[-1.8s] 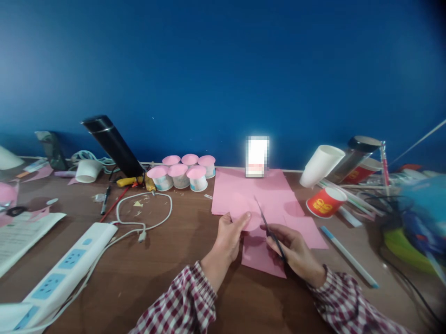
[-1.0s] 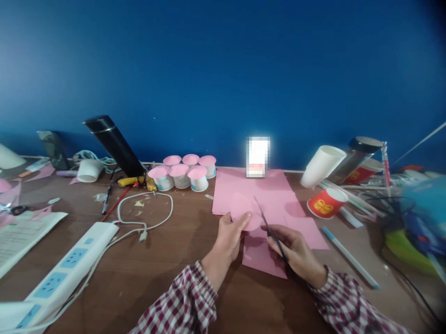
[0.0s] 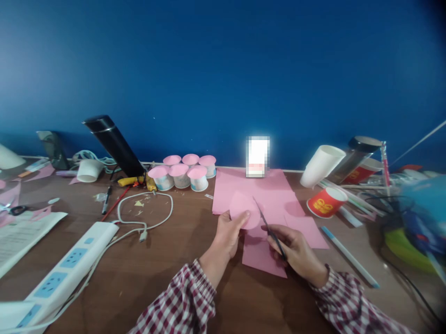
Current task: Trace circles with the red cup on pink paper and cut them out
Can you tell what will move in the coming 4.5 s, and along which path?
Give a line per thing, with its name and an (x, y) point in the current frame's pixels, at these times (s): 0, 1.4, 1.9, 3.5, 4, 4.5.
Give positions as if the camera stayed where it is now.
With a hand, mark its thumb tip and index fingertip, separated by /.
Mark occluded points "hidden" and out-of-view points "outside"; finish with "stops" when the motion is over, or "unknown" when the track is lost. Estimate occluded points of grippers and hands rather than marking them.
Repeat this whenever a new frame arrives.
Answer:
black-handled scissors: (270, 231) (273, 249) (272, 249) (274, 246) stops
pink paper circle cutout: (245, 212) (257, 229) (257, 224) (252, 215) (253, 216) (250, 212)
left hand: (251, 211)/(249, 210) (262, 234)/(268, 224) (260, 231)/(263, 226) (255, 223)/(252, 220) (254, 221)/(252, 218) unknown
right hand: (266, 236)/(262, 229) (266, 243)/(278, 244) (264, 248)/(270, 242) unknown

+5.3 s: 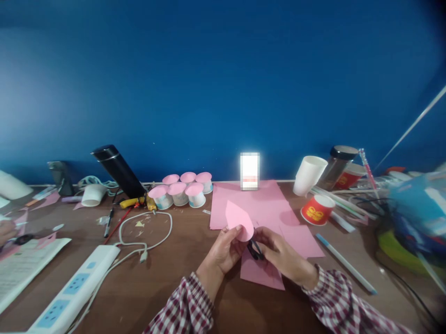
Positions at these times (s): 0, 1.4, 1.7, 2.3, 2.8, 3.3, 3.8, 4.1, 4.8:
black-handled scissors: (254, 246) (271, 234) (266, 237) (262, 241) stops
right hand: (254, 242)/(250, 238) (262, 244)/(263, 228) (259, 246)/(258, 232) (257, 249)/(255, 238) stops

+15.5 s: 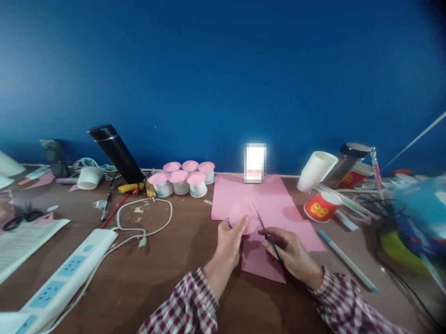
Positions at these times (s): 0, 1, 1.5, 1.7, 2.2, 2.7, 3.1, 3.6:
black-handled scissors: (267, 235) (267, 235) (267, 235) (267, 235) (267, 235) (269, 234) (273, 229) (280, 226)
pink paper circle cutout: (243, 216) (244, 216) (243, 216) (243, 216) (243, 216) (246, 218) (247, 218) (259, 225)
left hand: (248, 216)/(248, 216) (250, 216)/(247, 216) (249, 216)/(246, 216) (248, 215)/(245, 217) (248, 216)/(246, 217) (253, 219)/(251, 218) (252, 219)/(251, 217) (260, 226)/(260, 231)
right hand: (261, 241)/(258, 235) (262, 240)/(259, 234) (262, 242)/(259, 235) (262, 241)/(259, 234) (262, 241)/(260, 235) (264, 239)/(262, 233) (267, 233)/(265, 226) (268, 232)/(270, 217)

